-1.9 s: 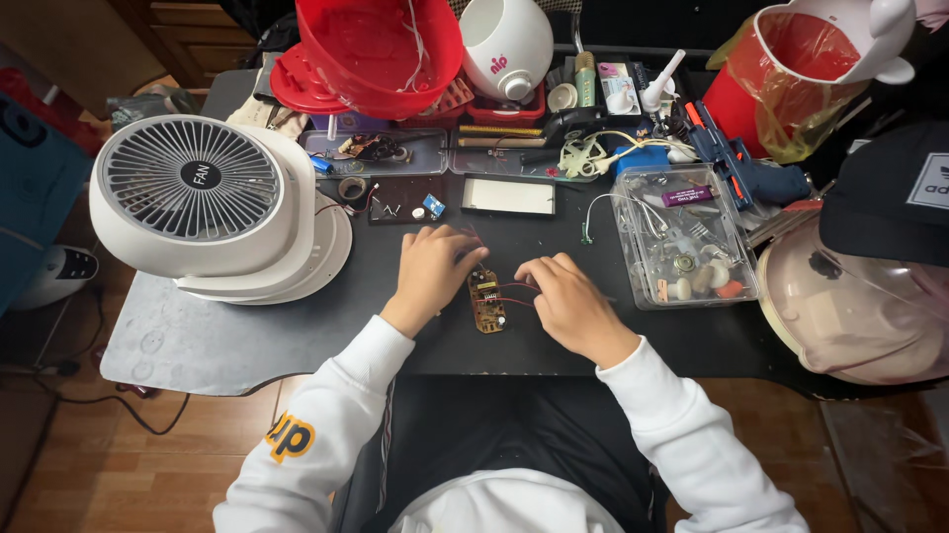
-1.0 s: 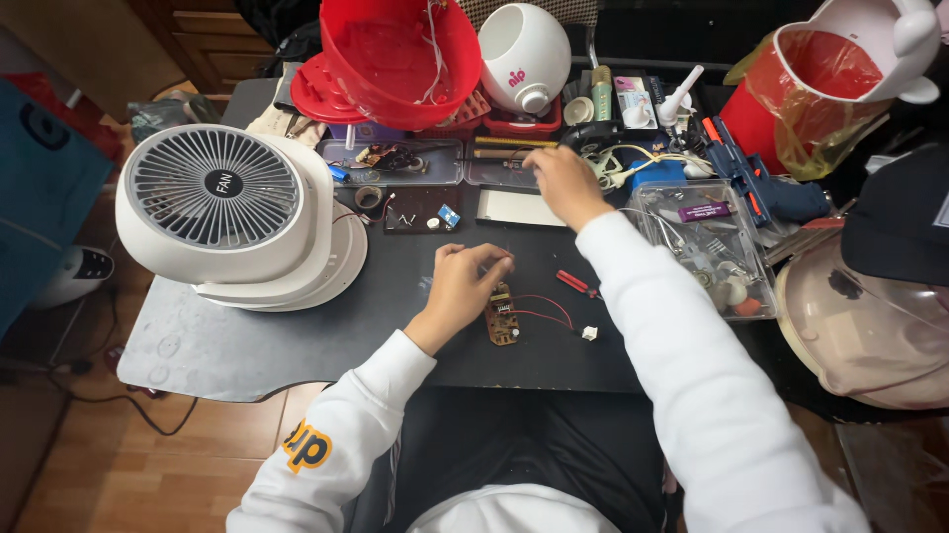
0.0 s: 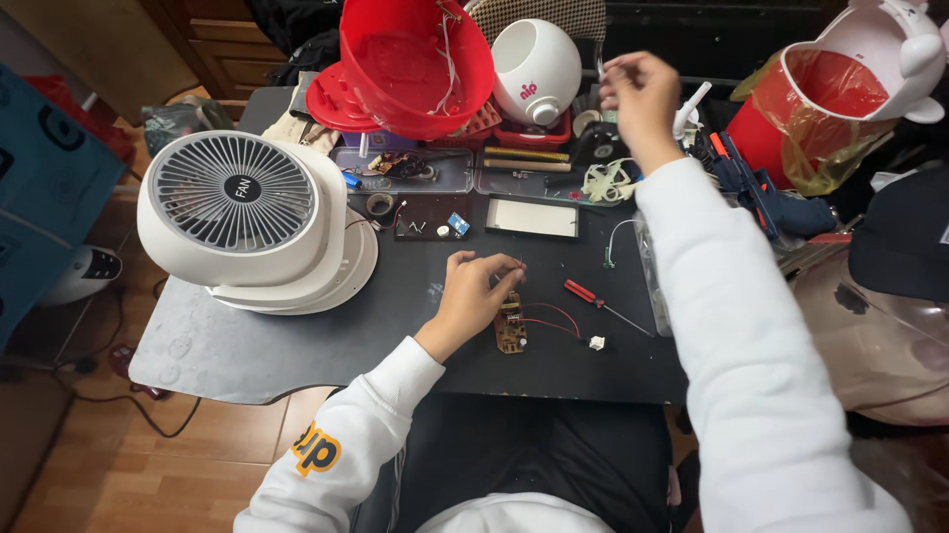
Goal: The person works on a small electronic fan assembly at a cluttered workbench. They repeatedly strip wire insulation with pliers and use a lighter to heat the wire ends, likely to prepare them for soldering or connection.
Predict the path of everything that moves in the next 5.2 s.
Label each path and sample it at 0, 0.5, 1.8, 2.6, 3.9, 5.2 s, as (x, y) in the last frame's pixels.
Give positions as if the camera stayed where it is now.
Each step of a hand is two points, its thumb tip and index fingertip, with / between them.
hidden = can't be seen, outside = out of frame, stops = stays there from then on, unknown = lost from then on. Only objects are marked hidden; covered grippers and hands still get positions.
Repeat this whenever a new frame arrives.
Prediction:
small brown circuit board with wires: (510, 326) (509, 326) (500, 332) (494, 334) (482, 347) (480, 347)
small black cooling fan: (601, 148) (626, 161) hidden (571, 344) (538, 338) (538, 338)
purple lighter: (712, 224) (712, 224) (712, 224) (712, 224) (716, 222) (737, 246)
left hand: (517, 270)/(522, 274) (510, 264)/(516, 267) (527, 277)/(527, 280) (514, 271)/(518, 273) (532, 287)/(533, 284) (526, 301)/(534, 299)
right hand: (610, 66)/(606, 67) (701, 10)/(695, 14) (541, 276)/(535, 286) (596, 257)/(580, 258) (682, 234)/(688, 212) (759, 235)/(715, 233)

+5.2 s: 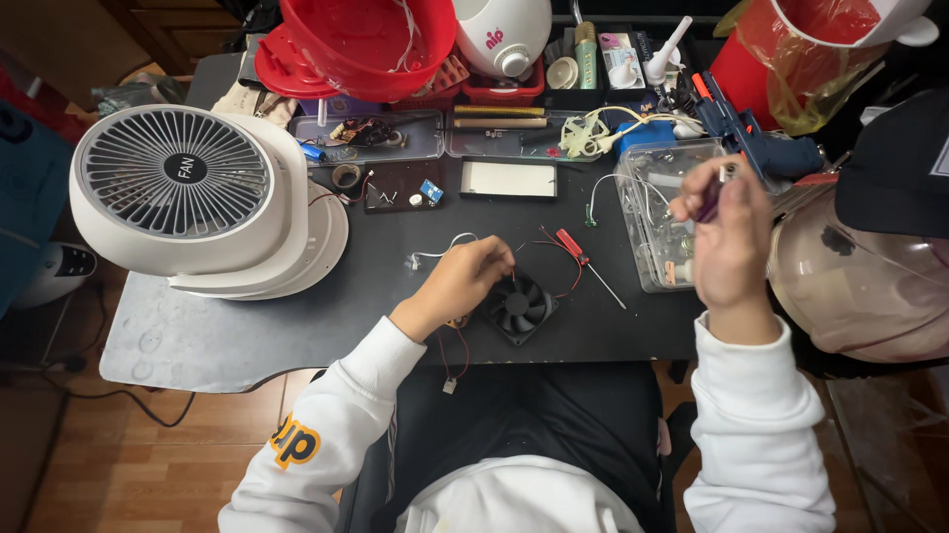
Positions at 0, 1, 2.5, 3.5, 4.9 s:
purple lighter: (713, 194) (665, 201) (707, 177) (707, 183) (647, 204)
small metal clipper pliers: hidden hidden hidden (644, 189) (554, 202)
left hand: (503, 268)/(511, 265) (508, 265)/(511, 261) (507, 271)/(511, 265) (508, 267)/(515, 257) (538, 275)/(540, 240)
right hand: (738, 180)/(692, 182) (653, 218)/(663, 214) (694, 172)/(702, 166) (671, 169)/(673, 168) (613, 183)/(607, 186)

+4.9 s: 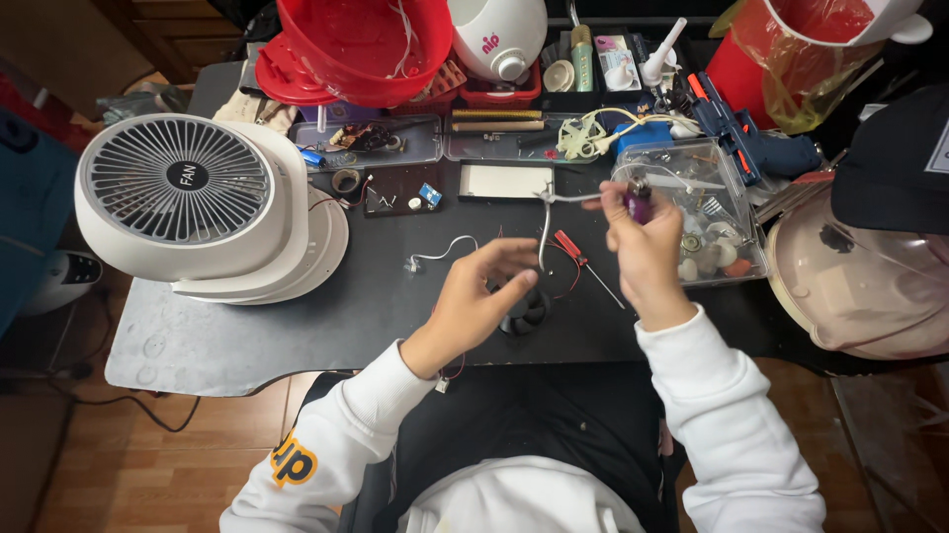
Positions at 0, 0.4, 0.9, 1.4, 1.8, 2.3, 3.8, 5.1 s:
small brown circuit board with wires: hidden hidden hidden (456, 321) (466, 306) (461, 300) (461, 305) (457, 318)
purple lighter: (639, 204) (605, 226) (554, 268) (697, 190) (683, 195) (688, 192) (624, 196) (535, 264)
small metal clipper pliers: (549, 203) (582, 255) (591, 255) (601, 255) stops
left hand: (535, 276)/(536, 241) (517, 262)/(528, 244) (506, 255)/(523, 242) (502, 252)/(517, 240) (491, 248)/(504, 235) (476, 247)/(480, 233) (493, 250)/(494, 250) (502, 265)/(498, 261)
right hand: (608, 184)/(602, 186) (619, 234)/(609, 227) (573, 276)/(557, 266) (675, 196)/(693, 188) (677, 206)/(684, 195) (679, 201)/(687, 184) (616, 198)/(610, 207) (511, 266)/(516, 259)

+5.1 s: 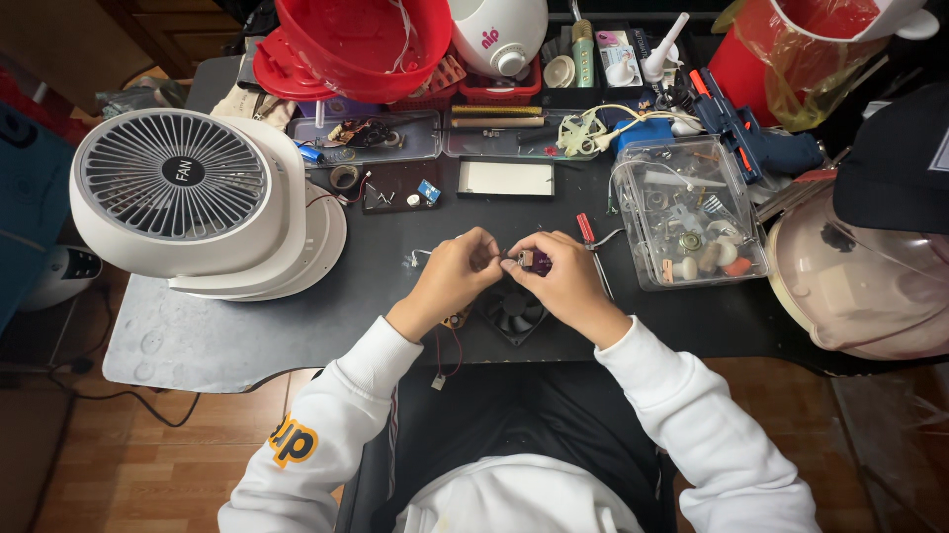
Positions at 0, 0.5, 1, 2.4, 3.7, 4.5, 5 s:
right hand: (509, 263)/(514, 257) (518, 259)/(517, 256) (521, 253)/(518, 250) (519, 249)/(527, 259) (521, 249)/(528, 255) (531, 258)/(537, 262) (527, 260)/(533, 263)

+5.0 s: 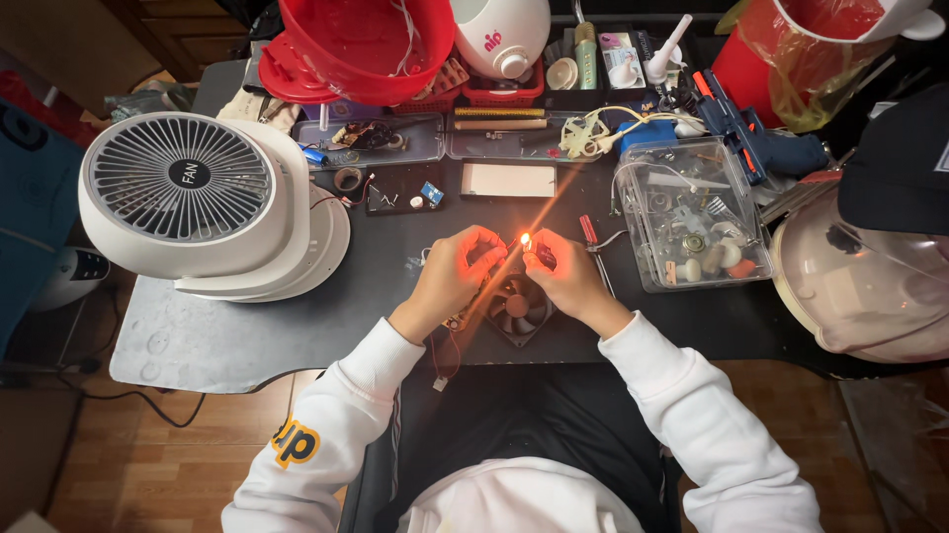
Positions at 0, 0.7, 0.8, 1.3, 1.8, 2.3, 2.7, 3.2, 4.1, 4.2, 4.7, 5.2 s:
purple lighter: (541, 256) (538, 256) (537, 256) (539, 257) (536, 253) (534, 253) (533, 252) (565, 215) (557, 212) (554, 202) (516, 207) (516, 207)
small metal clipper pliers: (601, 256) (601, 256) (601, 256) (601, 256) (601, 256) (601, 256) (601, 256) (601, 256) (601, 256) (601, 256) (564, 243) (568, 240)
left hand: (501, 252)/(501, 251) (505, 254)/(498, 252) (505, 255)/(498, 251) (503, 257)/(495, 251) (504, 257)/(496, 250) (502, 253)/(494, 249) (502, 252)/(494, 247) (503, 254)/(491, 247) (509, 275)/(504, 264) (511, 277)/(501, 263) (506, 269)/(497, 263) (503, 268)/(509, 261)
right hand: (530, 261)/(536, 264) (523, 266)/(527, 266) (525, 264)/(529, 264) (524, 265)/(531, 265) (526, 264)/(531, 263) (522, 266)/(529, 264) (523, 267)/(530, 264) (575, 237)/(571, 200) (566, 229)/(572, 219) (568, 225)/(573, 216) (597, 249)/(597, 244) (595, 276)/(603, 263)

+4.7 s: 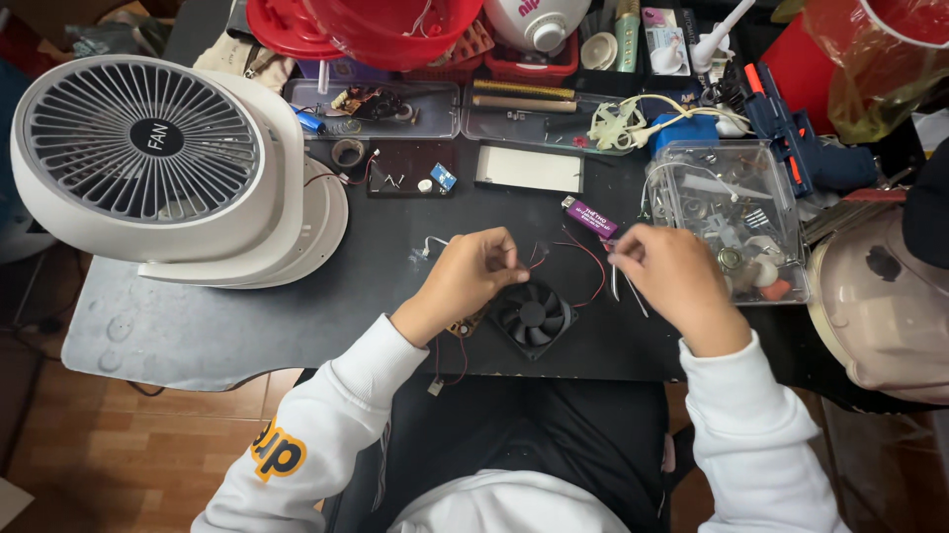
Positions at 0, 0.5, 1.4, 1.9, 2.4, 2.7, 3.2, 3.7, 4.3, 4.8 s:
small metal clipper pliers: (617, 269) (613, 261) (610, 260) (664, 194) (591, 241) (558, 262) (553, 267) (551, 269) (551, 267) (552, 260)
left hand: (524, 277)/(515, 270) (521, 276)/(528, 268) (512, 267)/(522, 266) stops
right hand: (621, 260)/(621, 254) (615, 287)/(624, 274) (603, 259)/(619, 275) (676, 208)/(678, 245) (592, 260)/(598, 277) (559, 275)/(575, 287) (554, 275)/(571, 295) (551, 271)/(569, 295) (554, 268)/(569, 294) (561, 260)/(568, 285)

